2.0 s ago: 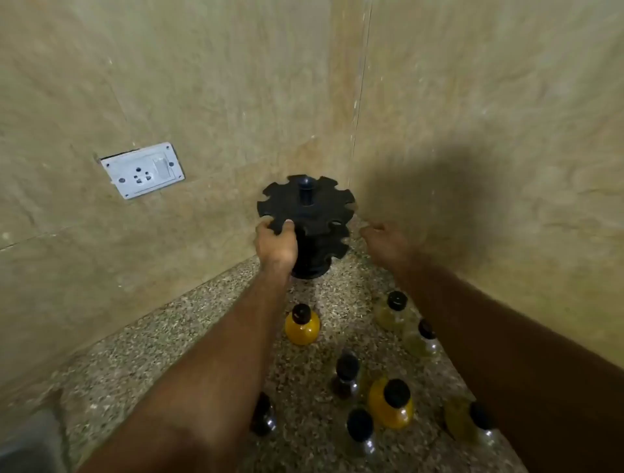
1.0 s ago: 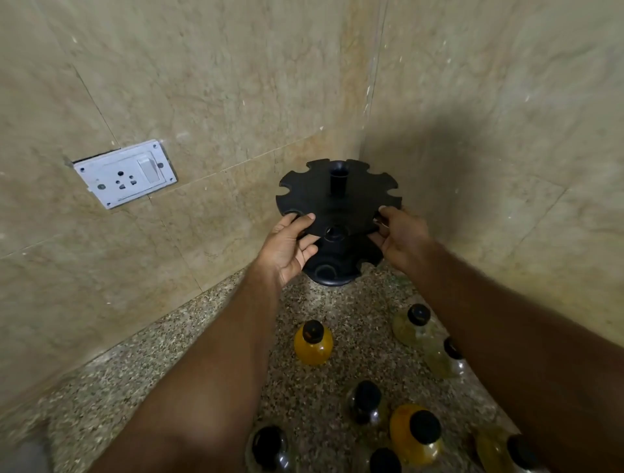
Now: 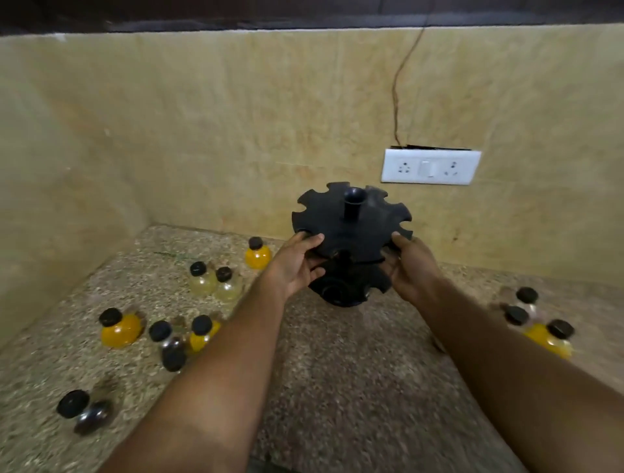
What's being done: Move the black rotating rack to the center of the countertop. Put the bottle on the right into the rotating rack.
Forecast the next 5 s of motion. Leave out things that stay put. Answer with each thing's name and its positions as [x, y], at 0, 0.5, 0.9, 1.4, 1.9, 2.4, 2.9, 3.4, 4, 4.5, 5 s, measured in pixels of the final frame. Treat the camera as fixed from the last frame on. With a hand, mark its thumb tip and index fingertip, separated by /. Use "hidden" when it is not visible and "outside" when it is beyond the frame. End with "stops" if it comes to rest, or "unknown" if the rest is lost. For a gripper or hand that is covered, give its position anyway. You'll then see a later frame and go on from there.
black rotating rack: [351, 239] [372, 280] [368, 283] [368, 283] [368, 283] [372, 284] [367, 285] [371, 284] [377, 282] stops
clear round bottle with dark contents: hidden [524, 391] [524, 391] [524, 391] [527, 392] [477, 364] [416, 346] [405, 339] [357, 349] stops
left hand: [324, 237]/[325, 233] [346, 283]/[347, 278] [351, 305]/[359, 308] [456, 402]/[443, 367] [472, 440]/[460, 369] [405, 330]/[414, 343] [379, 334]/[382, 339] [380, 335]/[383, 345] [421, 362]/[422, 373] [527, 431]/[494, 372] [538, 439]/[513, 384]
right hand: [394, 236]/[388, 231] [412, 289]/[411, 280] [421, 300]/[405, 301] [486, 381]/[497, 378] [515, 392]/[532, 373] [471, 368]/[476, 347] [416, 351]/[415, 327] [401, 340]/[405, 316] [427, 344]/[431, 335] [552, 415]/[565, 420] [568, 395]/[586, 384]

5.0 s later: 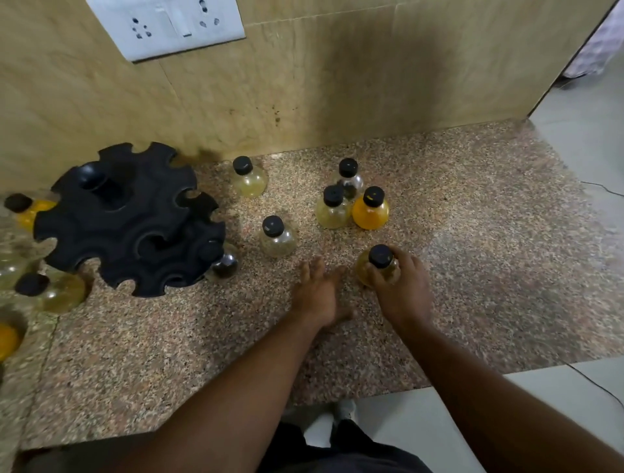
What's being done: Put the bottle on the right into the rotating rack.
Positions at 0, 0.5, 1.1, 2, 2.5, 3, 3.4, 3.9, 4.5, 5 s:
round bottle with dark yellow contents: [375, 266] [309, 264] [227, 279] [196, 280] [146, 294] stops
clear round bottle with black cap: [277, 238] [277, 238] [277, 238] [277, 238] [277, 238] [272, 233] [260, 225] [215, 269] [199, 270] [192, 272]
left hand: [355, 309]/[341, 264] [257, 243]/[266, 244] [181, 277]/[196, 282] [176, 282]/[184, 294] [253, 275]/[257, 283] [293, 297]/[263, 244] [236, 234]/[241, 238] [179, 277]/[192, 285] [178, 278]/[190, 289] [217, 279]/[230, 284]
right hand: [369, 265]/[390, 246] [302, 269]/[320, 244] [222, 286]/[234, 257] [189, 280]/[199, 250] [259, 254]/[275, 227] [266, 238]/[269, 220] [255, 228]/[259, 206] [214, 276]/[210, 246] [195, 278]/[200, 248] [222, 264]/[229, 239]

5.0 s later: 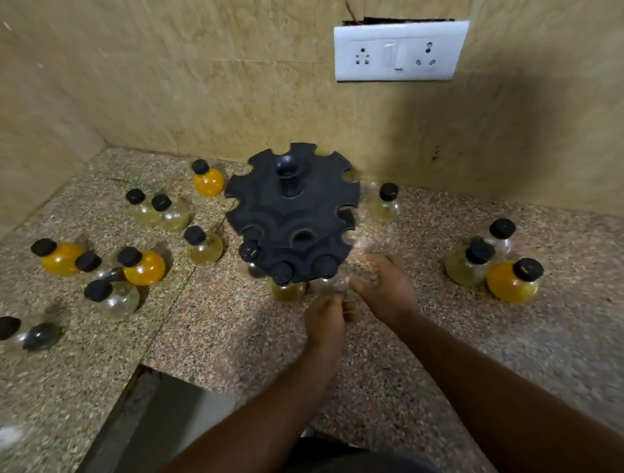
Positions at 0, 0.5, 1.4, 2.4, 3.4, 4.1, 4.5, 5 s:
round bottle with pale yellow contents: [469, 263] [463, 266] [398, 262] [332, 265] [289, 278] stops
round bottle with orange contents: [514, 280] [514, 280] [514, 280] [514, 280] [514, 280] [484, 265] [408, 260] [336, 278]
left hand: [340, 291]/[350, 301] [442, 299]/[422, 256] [361, 244]/[365, 245] [313, 273]/[327, 278] [487, 321]/[466, 266] [430, 242]/[421, 237] [356, 241]/[370, 251] [314, 273]/[323, 287]
right hand: [350, 279]/[361, 258] [460, 280]/[499, 256] [408, 259]/[418, 236] [328, 268]/[335, 247] [519, 279]/[558, 271] [484, 258]/[506, 246] [408, 259]/[419, 240] [333, 278]/[336, 252]

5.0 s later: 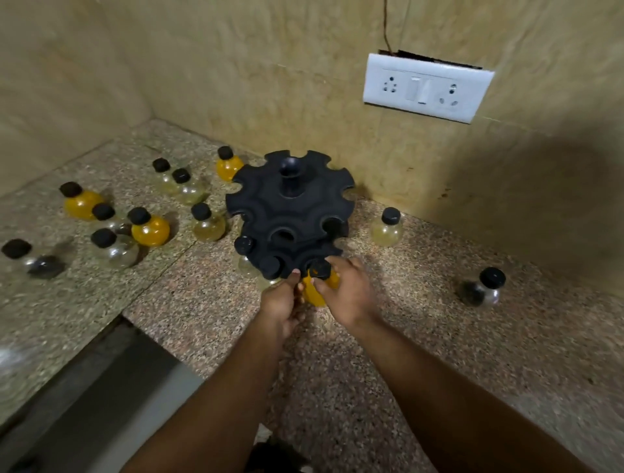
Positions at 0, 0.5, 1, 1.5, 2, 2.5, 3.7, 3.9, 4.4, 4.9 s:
black rotating rack: [291, 210] [293, 208] [295, 207] [295, 207] [295, 207] [284, 208] [287, 209] [287, 208] [276, 208] [276, 208]
round bottle with orange contents: [319, 283] [319, 278] [274, 280] stops
clear round bottle with dark contents: [483, 289] [483, 289] [483, 289] [483, 289] [478, 285] [404, 272] [317, 270] [320, 269] [306, 280] [306, 280]
left hand: [299, 272]/[302, 287] [299, 272]/[304, 286] [382, 297]/[385, 308] [453, 322]/[445, 290] [454, 331]/[451, 285] [345, 248]/[347, 257] [292, 268]/[311, 278] [300, 274]/[315, 278] [379, 266]/[381, 269] [406, 224]/[391, 202]
right hand: [314, 280]/[324, 258] [307, 272]/[324, 253] [402, 282]/[422, 276] [487, 291]/[524, 292] [476, 279]/[500, 272] [399, 271]/[416, 254] [307, 272]/[322, 250] [312, 269]/[327, 247] [395, 286]/[410, 272] [397, 283]/[428, 262]

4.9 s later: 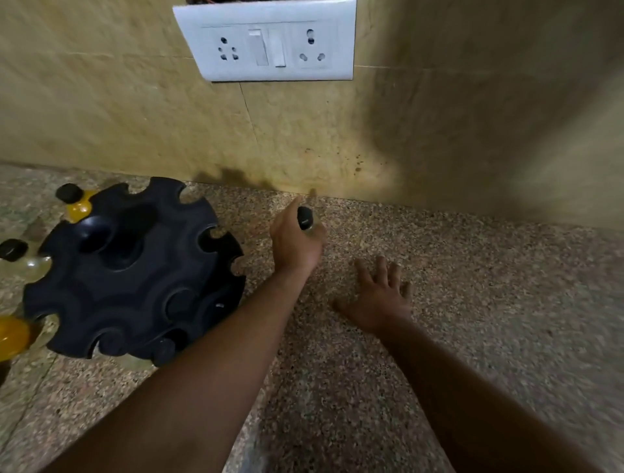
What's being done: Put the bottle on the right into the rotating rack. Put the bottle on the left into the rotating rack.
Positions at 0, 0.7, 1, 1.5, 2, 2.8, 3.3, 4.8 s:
black rotating rack: [135, 270] [135, 270] [143, 275] [144, 277] [155, 275] [219, 260] [226, 256] [226, 256]
round bottle with pale yellow contents: [305, 222] [346, 280] [305, 289] [228, 332] [238, 320] [215, 303] stops
round bottle with dark yellow contents: [72, 305] [72, 305] [72, 305] [72, 305] [72, 305] [72, 305] [72, 305] [171, 380]
left hand: [322, 222]/[298, 198] [293, 276]/[278, 271] [230, 303]/[258, 311] [167, 359]/[187, 367] [171, 358]/[190, 371] [166, 359]/[176, 351] [93, 351]/[56, 349] [135, 363]/[138, 365]
right hand: [332, 296]/[361, 254] [323, 290]/[339, 271] [276, 313]/[301, 281] [192, 373]/[198, 326] [188, 362]/[207, 303] [193, 394]/[204, 337] [126, 406]/[130, 365] [140, 401]/[165, 358]

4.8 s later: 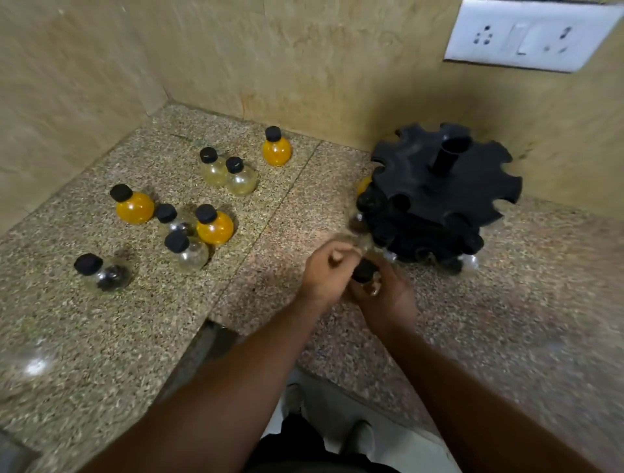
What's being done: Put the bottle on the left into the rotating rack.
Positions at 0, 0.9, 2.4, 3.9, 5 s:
black rotating rack: [436, 190] [429, 191] [392, 185] [418, 175] [368, 164]
round bottle with dark yellow contents: [365, 278] [409, 268] [350, 250] stops
clear round bottle with black cap: [187, 251] [187, 251] [177, 252] [364, 209] [345, 204]
left hand: [356, 252]/[354, 255] [391, 250]/[402, 263] [190, 250]/[163, 244] [377, 216]/[366, 192] [352, 197]/[336, 172]
right hand: [350, 283]/[368, 258] [414, 264]/[432, 245] [227, 286]/[249, 255] [406, 202]/[397, 206] [374, 188]/[367, 198]

